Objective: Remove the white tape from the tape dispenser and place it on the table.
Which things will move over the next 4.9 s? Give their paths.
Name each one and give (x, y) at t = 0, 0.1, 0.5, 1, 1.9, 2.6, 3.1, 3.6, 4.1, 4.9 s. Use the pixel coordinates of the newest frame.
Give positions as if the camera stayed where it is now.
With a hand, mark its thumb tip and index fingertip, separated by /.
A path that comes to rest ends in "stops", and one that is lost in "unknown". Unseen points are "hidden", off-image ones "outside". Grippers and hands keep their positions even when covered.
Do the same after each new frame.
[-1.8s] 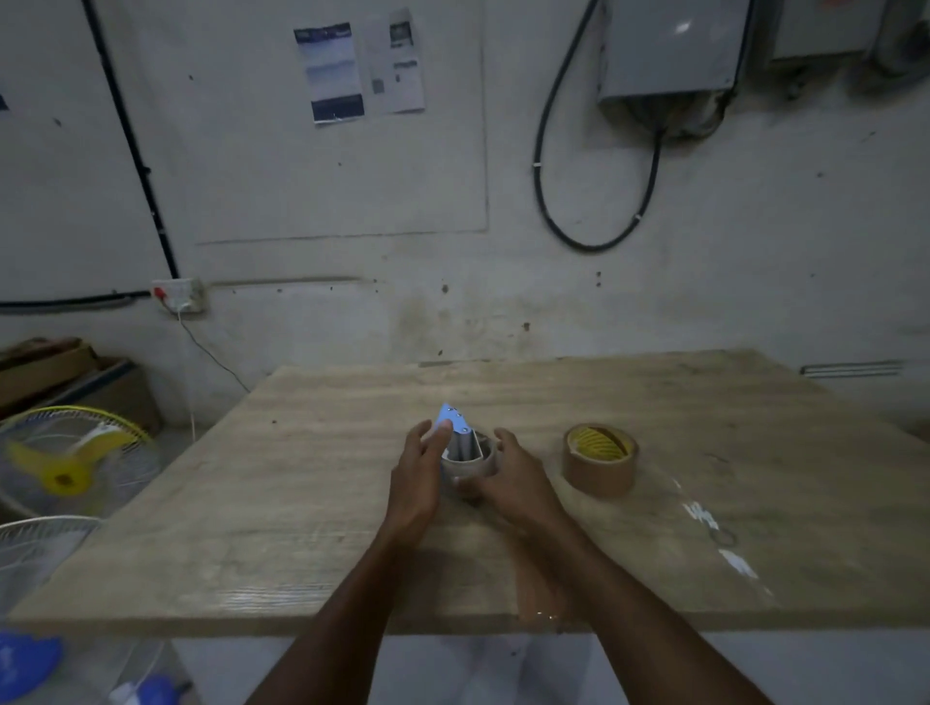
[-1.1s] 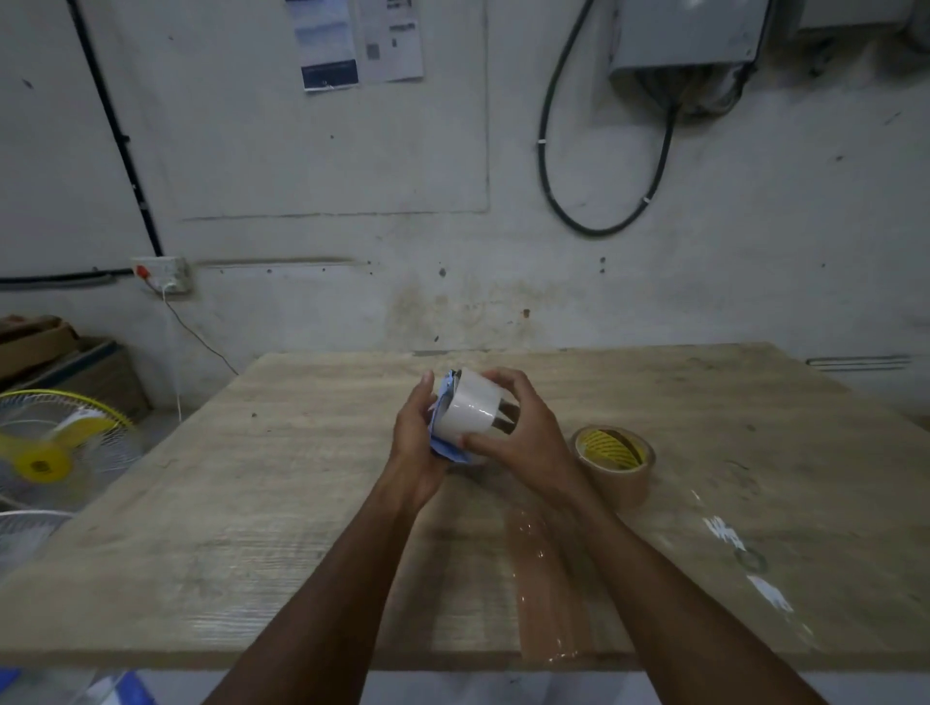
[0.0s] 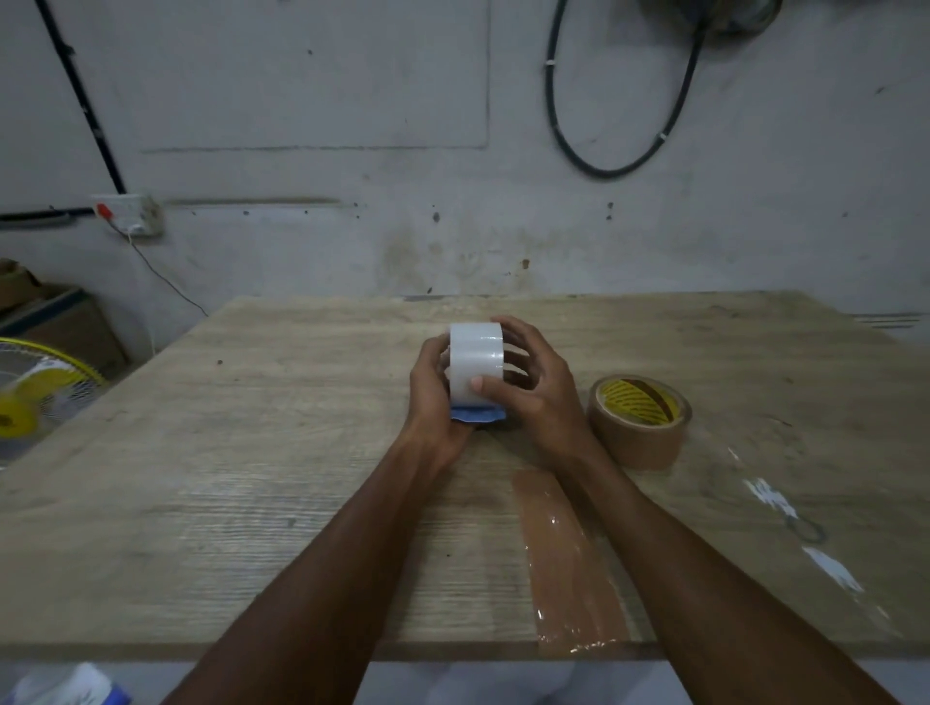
blue tape dispenser: (475, 413) (477, 414) (471, 414) (469, 416) (474, 405) (477, 407) (458, 382) (450, 371) (457, 373) (459, 375)
white tape roll: (477, 363) (477, 363) (471, 365) (468, 365) (471, 350) (474, 352) (493, 345) (515, 337) (533, 315) (539, 318)
left hand: (452, 338)/(487, 348) (446, 330)/(490, 345) (440, 324)/(480, 341) (439, 329)/(485, 351) (448, 333)/(487, 343) (452, 334)/(495, 349) (442, 327)/(485, 341) (416, 329)/(467, 337) (426, 328)/(478, 341) (432, 336)/(473, 353)
right hand: (472, 378)/(496, 319) (474, 376)/(496, 320) (469, 373)/(482, 352) (464, 384)/(465, 367) (480, 338)/(486, 335) (471, 367)/(494, 305) (490, 356)/(508, 300) (515, 341)/(533, 298) (560, 312)/(536, 302) (576, 303)/(522, 306)

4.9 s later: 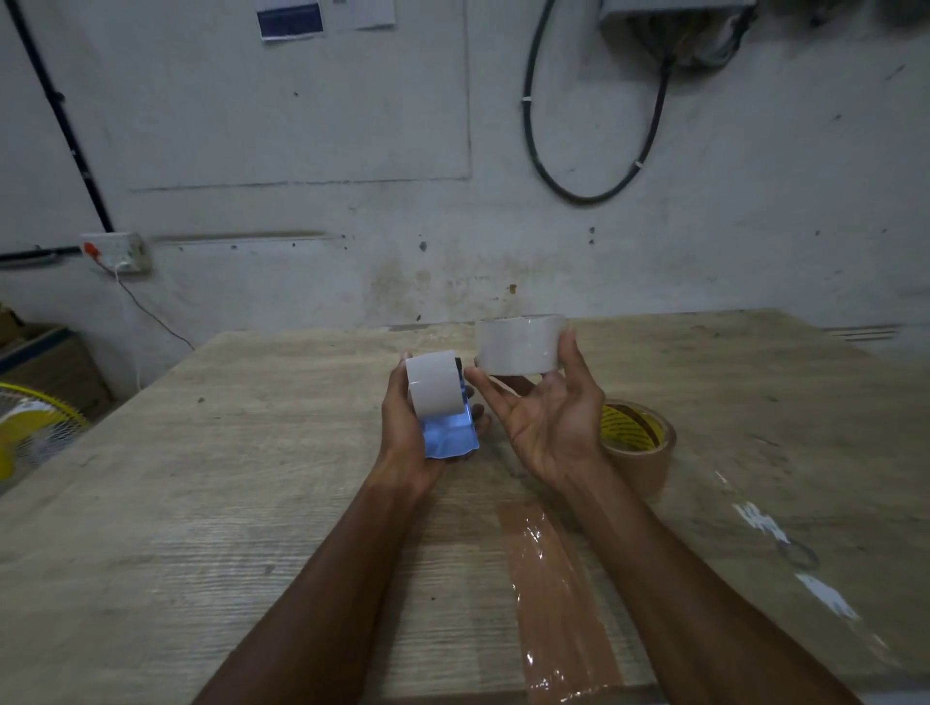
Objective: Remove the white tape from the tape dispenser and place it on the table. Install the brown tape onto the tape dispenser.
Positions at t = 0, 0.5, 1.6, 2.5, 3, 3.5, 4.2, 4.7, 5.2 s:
blue tape dispenser: (442, 406) (446, 407) (449, 406) (449, 407) (450, 407) (457, 408) (460, 408) (459, 407) (454, 404)
white tape roll: (519, 346) (523, 340) (805, 335) (746, 387) (743, 398) stops
brown tape roll: (636, 445) (636, 445) (636, 445) (636, 445) (636, 445) (636, 445) (608, 445) (597, 408) (545, 362)
left hand: (414, 367)/(456, 382) (419, 355)/(466, 372) (429, 354)/(471, 368) (426, 360)/(466, 372) (429, 360)/(471, 372) (434, 352)/(482, 374) (441, 353)/(473, 380) (437, 352)/(474, 378) (431, 353)/(471, 371)
right hand: (555, 330)/(503, 334) (562, 330)/(504, 333) (802, 319)/(826, 320) (708, 395)/(779, 345) (717, 367)/(759, 336) (652, 368)/(667, 347) (573, 455)/(623, 415) (571, 429)/(617, 376) (539, 399)/(566, 329)

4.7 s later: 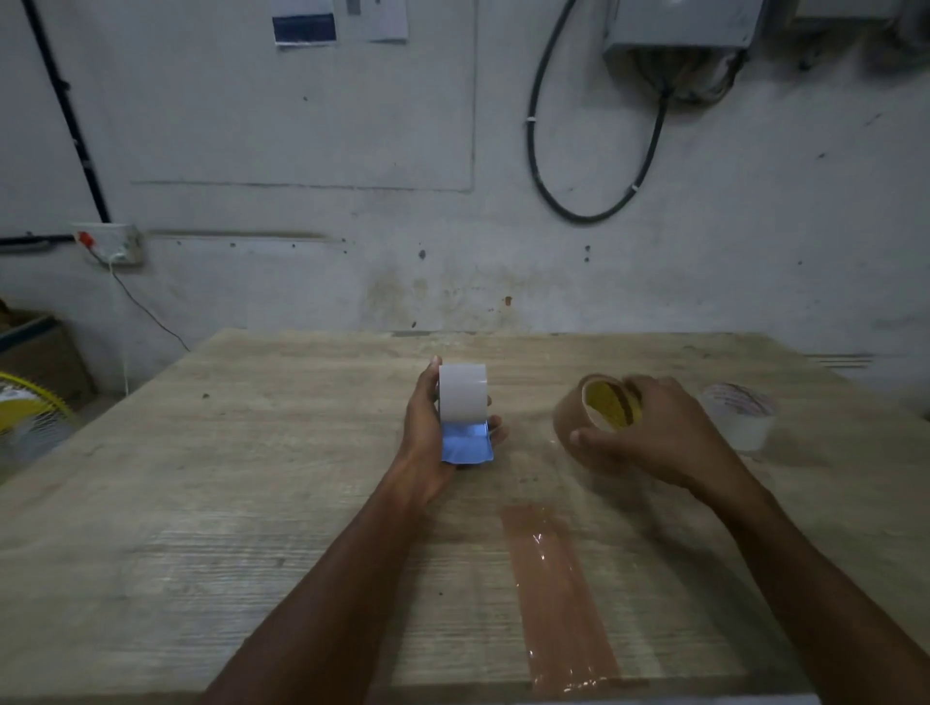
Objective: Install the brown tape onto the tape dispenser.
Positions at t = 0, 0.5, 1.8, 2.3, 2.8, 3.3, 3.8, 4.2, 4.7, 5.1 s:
blue tape dispenser: (465, 413) (460, 410) (472, 426) (467, 447) (464, 447) (464, 445) stops
brown tape roll: (599, 419) (551, 374) (512, 406) (493, 411) (492, 411) (490, 412) (489, 413) (480, 419) stops
left hand: (447, 360)/(480, 386) (441, 360)/(477, 379) (463, 371)/(500, 391) (446, 362)/(472, 379) (451, 355)/(467, 382) (448, 356)/(476, 383) (459, 356)/(481, 390) (443, 361)/(493, 392) (455, 364)/(494, 390) (459, 365)/(496, 394)
right hand: (572, 438)/(616, 390) (545, 408)/(571, 343) (525, 419)/(510, 384) (502, 431)/(493, 382) (498, 444)/(499, 376) (508, 425)/(508, 371) (503, 427)/(489, 416) (487, 448)/(477, 431) (490, 446)/(480, 426) (519, 408)/(531, 385)

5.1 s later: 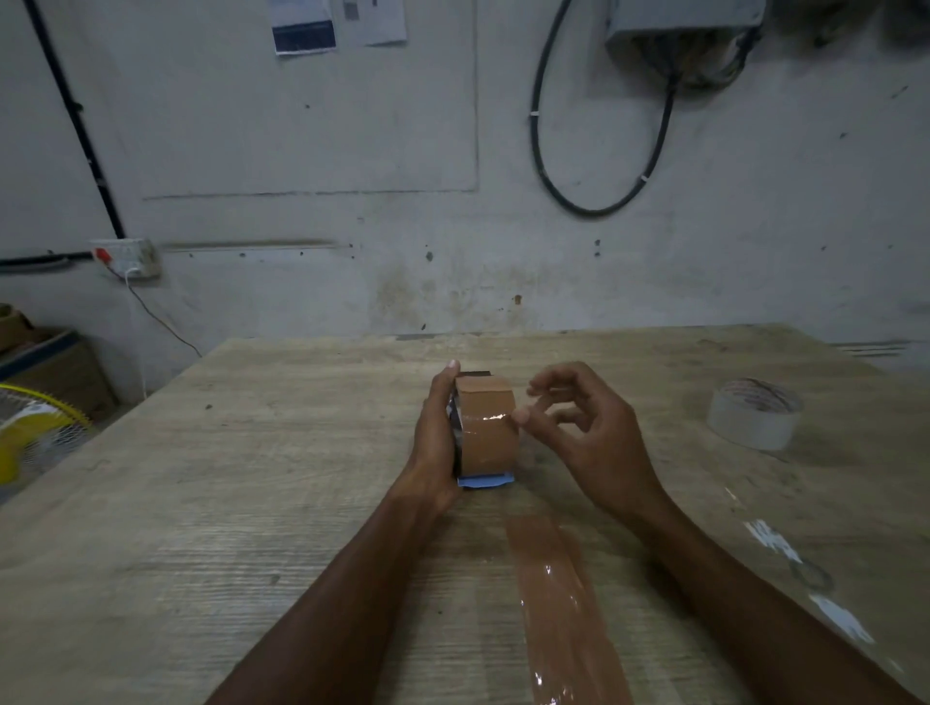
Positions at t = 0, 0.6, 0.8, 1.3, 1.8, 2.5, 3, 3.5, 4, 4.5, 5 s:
blue tape dispenser: (461, 448) (469, 446) (471, 446) (488, 442) (487, 441) (483, 440) (491, 438) stops
brown tape roll: (485, 424) (500, 435) (503, 435) (522, 429) (518, 435) (513, 432) (522, 429) (527, 436) stops
left hand: (459, 368)/(499, 397) (480, 365)/(496, 390) (479, 368)/(503, 395) (532, 397)/(522, 396) (535, 404)/(490, 373) (517, 397)/(517, 385) (526, 399)/(526, 382) (536, 414)/(536, 387) (537, 415)/(535, 389) (532, 410)/(530, 388) (540, 415)/(531, 382)
right hand: (519, 412)/(532, 388) (517, 399)/(515, 379) (521, 395)/(516, 389) (544, 380)/(541, 382) (532, 385)/(523, 381) (526, 380)/(522, 383) (530, 366)/(525, 368) (547, 347)/(538, 346) (555, 370)/(530, 377) (529, 376)/(523, 372) (541, 368)/(539, 353)

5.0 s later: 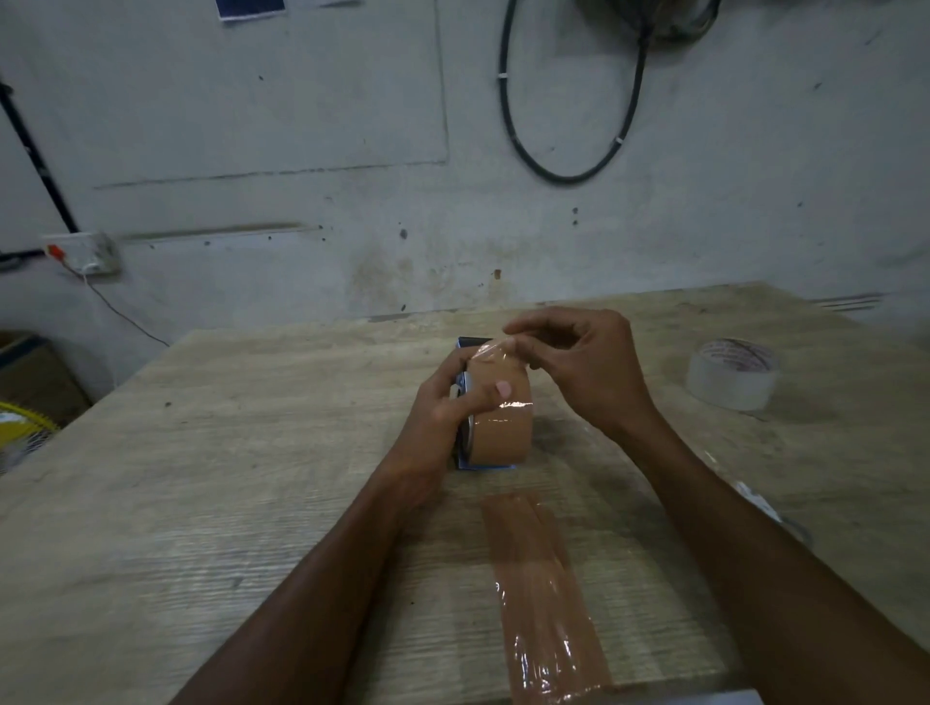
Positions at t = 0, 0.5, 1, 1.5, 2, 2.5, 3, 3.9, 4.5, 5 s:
blue tape dispenser: (465, 419) (470, 385) (470, 384) (458, 377) (459, 389) (467, 395) (464, 393) (464, 398) (472, 397) (480, 396)
brown tape roll: (500, 413) (506, 410) (507, 419) (491, 429) (497, 430) (504, 432) (503, 434) (506, 433) (510, 440) (518, 445)
left hand: (510, 390)/(502, 357) (529, 407)/(461, 301) (500, 368)/(454, 308) (506, 363)/(479, 341) (500, 371)/(473, 345) (503, 370)/(470, 338) (498, 370)/(466, 336) (503, 373)/(472, 341) (517, 380)/(484, 340) (526, 386)/(493, 342)
right hand: (510, 340)/(507, 325) (519, 326)/(546, 301) (521, 334)/(548, 316) (509, 343)/(508, 340) (517, 356)/(511, 359) (508, 357)/(511, 363) (508, 342)/(506, 341) (519, 360)/(517, 365) (533, 356)/(536, 365) (560, 338)/(544, 364)

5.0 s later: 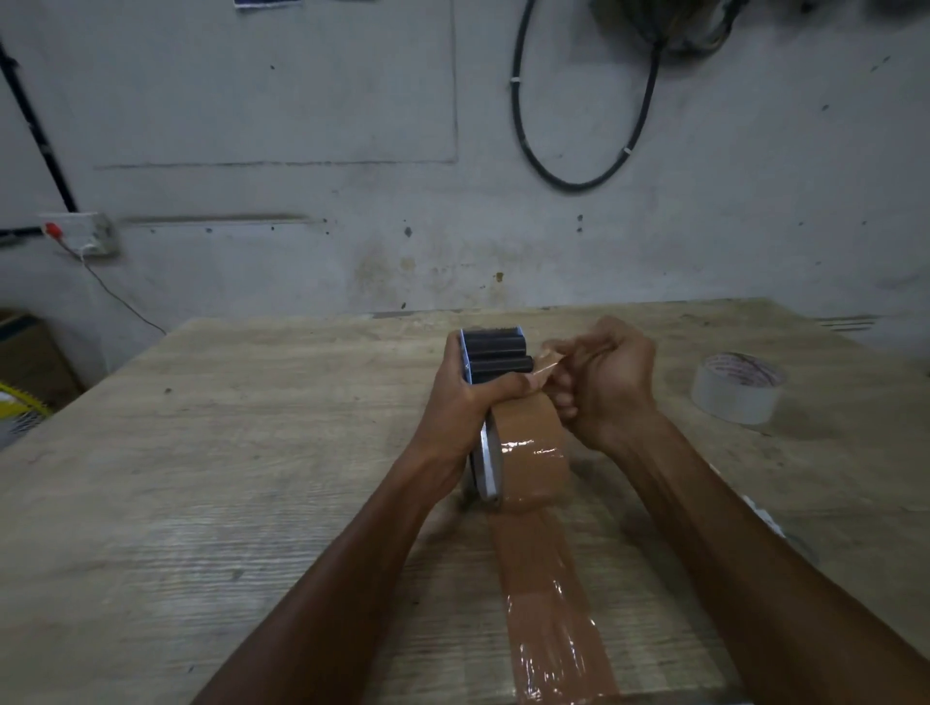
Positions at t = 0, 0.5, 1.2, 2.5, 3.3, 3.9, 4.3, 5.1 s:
blue tape dispenser: (490, 398) (485, 399) (484, 400) (472, 392) stops
brown tape roll: (526, 449) (526, 451) (525, 448) (509, 451) (507, 451) (500, 454) (500, 454) (515, 451)
left hand: (538, 390)/(504, 344) (532, 382)/(492, 340) (529, 382)/(492, 343) (509, 387)/(493, 340) (499, 388)/(487, 343) (492, 386)/(490, 347) (498, 387)/(488, 342) (523, 387)/(495, 341)
right hand: (573, 344)/(556, 369) (522, 333)/(515, 365) (537, 344)/(530, 339) (524, 338)/(523, 339) (526, 341)/(527, 338) (513, 332)/(513, 331) (514, 330)/(513, 327) (502, 343)/(512, 339)

